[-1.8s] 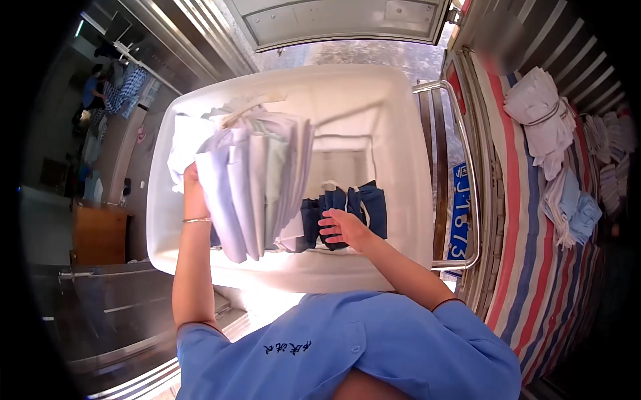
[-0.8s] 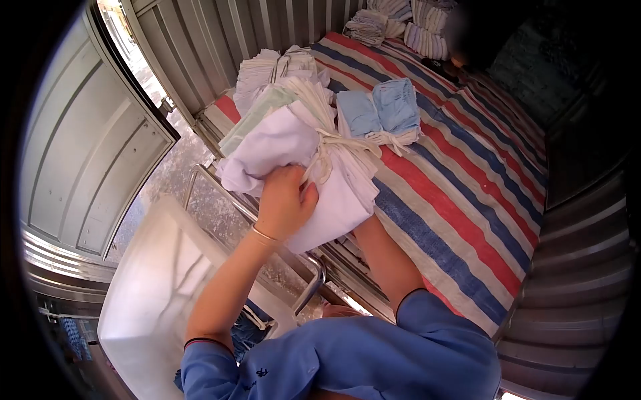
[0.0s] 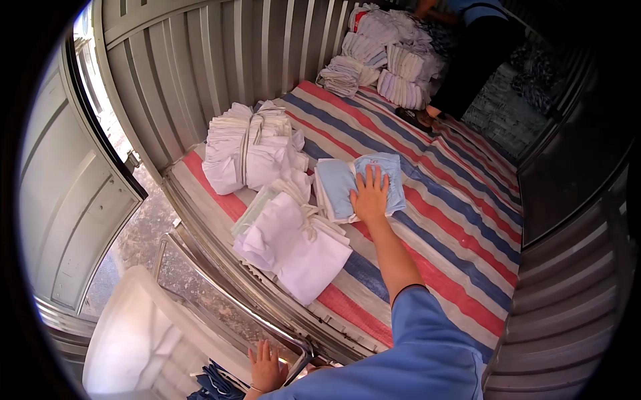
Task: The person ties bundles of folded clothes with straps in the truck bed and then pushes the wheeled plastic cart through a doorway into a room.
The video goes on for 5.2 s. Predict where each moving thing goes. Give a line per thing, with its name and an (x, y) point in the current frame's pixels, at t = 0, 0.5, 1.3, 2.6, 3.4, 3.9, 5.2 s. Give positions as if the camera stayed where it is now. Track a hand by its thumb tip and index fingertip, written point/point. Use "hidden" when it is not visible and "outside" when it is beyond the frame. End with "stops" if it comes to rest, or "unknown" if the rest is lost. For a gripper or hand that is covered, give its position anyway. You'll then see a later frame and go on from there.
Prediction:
left hand: (287, 364)/(278, 345) (278, 366)/(270, 354) stops

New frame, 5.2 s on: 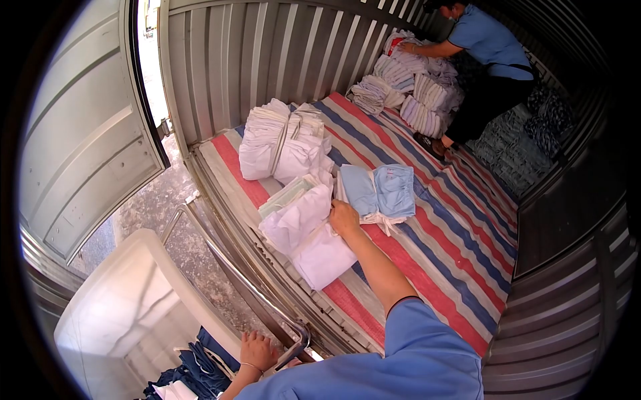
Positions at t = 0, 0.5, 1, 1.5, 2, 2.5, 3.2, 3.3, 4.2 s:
navy clothes bundle: (204, 367) (204, 367) (204, 367) (204, 367) (204, 367) (204, 367) (207, 362) (207, 362) (140, 346)
left hand: (274, 348)/(267, 340) (274, 348)/(267, 340) (274, 348)/(267, 340) (274, 348)/(267, 340) (274, 348)/(268, 340) (203, 366)/(200, 362) (195, 362)/(198, 367) (195, 359)/(197, 366) (101, 339)/(103, 327)
right hand: (334, 206)/(334, 204) (334, 206)/(333, 204) (334, 206)/(334, 204) (333, 206)/(333, 203) (332, 205)/(333, 204) (278, 249)/(279, 230) (207, 345)/(217, 335) (204, 347)/(218, 334) (157, 353)/(156, 339)

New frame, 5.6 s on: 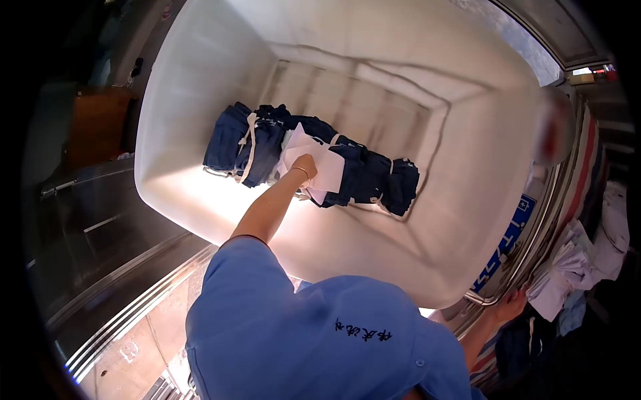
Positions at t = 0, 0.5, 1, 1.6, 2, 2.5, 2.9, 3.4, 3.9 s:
small white clothes bundle: (311, 164) (312, 165) (329, 149) hidden (624, 231) (617, 208) stops
navy clothes bundle: (241, 145) (241, 145) (241, 145) (241, 145) (245, 139) (254, 142) (333, 117) hidden hidden
navy clothes bundle: (351, 172) (351, 172) (351, 172) (351, 172) (351, 172) (351, 172) (351, 172) (351, 172) (334, 156)
left hand: (314, 166)/(310, 164) (317, 166)/(314, 166) (332, 144)/(327, 146) (602, 309)/(607, 300) (249, 128)/(249, 128) (260, 125)/(258, 129) (335, 114)/(328, 120) (624, 224)/(625, 210) (329, 148)/(328, 147)
right hand: (522, 294)/(524, 288) (491, 262)/(495, 256) (454, 238)/(460, 226) (605, 243)/(606, 227) (503, 238)/(504, 229) (443, 232)/(442, 225) (402, 189)/(398, 164) (608, 230)/(604, 208) (382, 188)/(382, 187)

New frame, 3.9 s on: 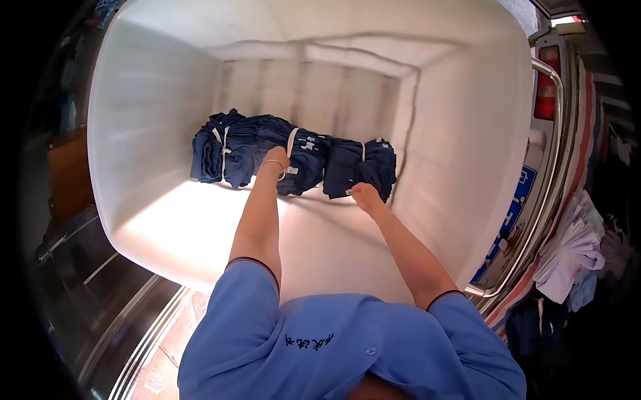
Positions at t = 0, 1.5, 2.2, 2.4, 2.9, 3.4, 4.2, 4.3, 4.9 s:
navy clothes bundle: (293, 160) (292, 159) outside hidden (597, 90) stops
navy clothes bundle: (360, 168) (362, 174) (575, 92) (629, 205) (603, 233) stops
navy clothes bundle: (223, 150) (223, 150) (223, 150) (223, 150) (223, 150) (236, 147) (268, 141) (329, 138) hidden
white cloth strap: (222, 148) (222, 148) (222, 148) (222, 148) (222, 148) (233, 142) (258, 121) (317, 119) hidden
right hand: (352, 187)/(352, 186) (360, 160)/(361, 166) unknown

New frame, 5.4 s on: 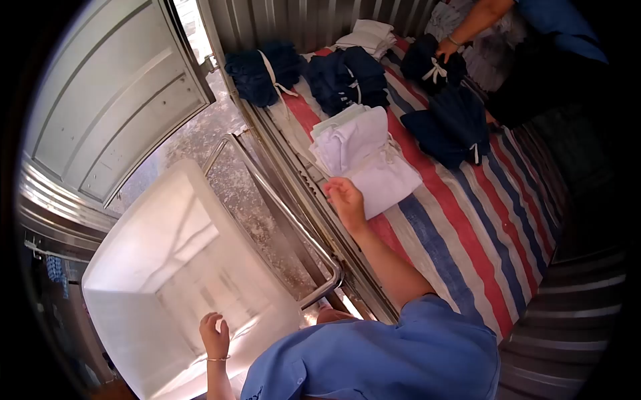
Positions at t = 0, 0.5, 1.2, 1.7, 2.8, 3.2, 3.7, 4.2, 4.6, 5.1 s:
navy clothes bundle: (451, 126) (451, 126) (442, 134) (474, 260) (480, 322) (496, 332) (480, 319) stops
white cloth strap: (475, 152) (475, 152) (457, 147) (502, 283) (491, 334) (508, 341) (496, 324) (507, 299) (515, 291) (520, 280)
left hand: (224, 321)/(222, 317) (216, 356)/(213, 360) (296, 266)/(300, 264) (320, 285)/(326, 283) (478, 304)/(476, 299) (465, 314)/(476, 309) (481, 305)/(481, 303) (493, 286)/(487, 288) (499, 289)/(491, 290) (508, 284)/(501, 283)
right hand: (331, 188)/(329, 180) (296, 228)/(298, 208) (455, 139)/(457, 139) (499, 285)/(504, 274) (473, 331)/(470, 330) (528, 347)/(521, 350) (466, 343)/(478, 333) (475, 347)/(475, 343) (484, 340)/(487, 334) (483, 340)/(483, 338)

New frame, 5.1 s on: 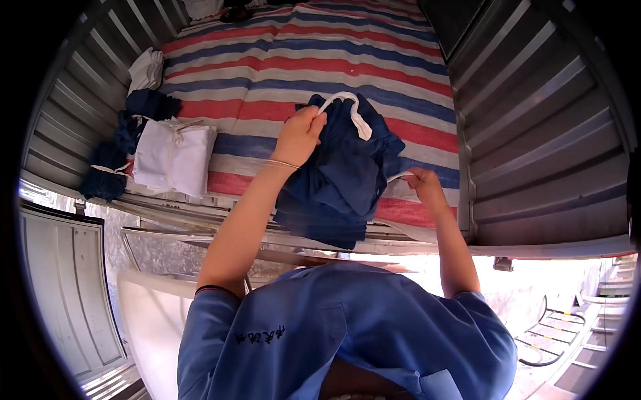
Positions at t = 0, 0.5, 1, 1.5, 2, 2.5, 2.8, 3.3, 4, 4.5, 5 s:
navy clothes bundle: (339, 170) (315, 187) (271, 193) (280, 198) (293, 191) (294, 203) (283, 193) (294, 190) stops
white cloth strap: (345, 96) (360, 121) (284, 169) (283, 191) (282, 140) (249, 174) (265, 135) (244, 143) (266, 171) (260, 144) (273, 124)
left hand: (322, 113)/(319, 118) (334, 129)/(323, 138) (279, 180)/(284, 170) (278, 203)/(278, 194) (236, 221)/(220, 204) (233, 224)/(238, 211) (244, 214)/(225, 191) (233, 213)/(228, 211) (259, 257)/(261, 258) (251, 121)/(253, 122) (270, 162)/(263, 152)
right hand: (404, 177)/(404, 175) (300, 197)/(297, 190) (283, 178)/(283, 175) (299, 155)/(294, 147) (277, 138)/(279, 141) (261, 167)/(270, 167) (261, 151)/(278, 156) (255, 125)/(258, 131) (271, 143)/(270, 141) (270, 119)/(269, 129) (262, 141)/(267, 149)

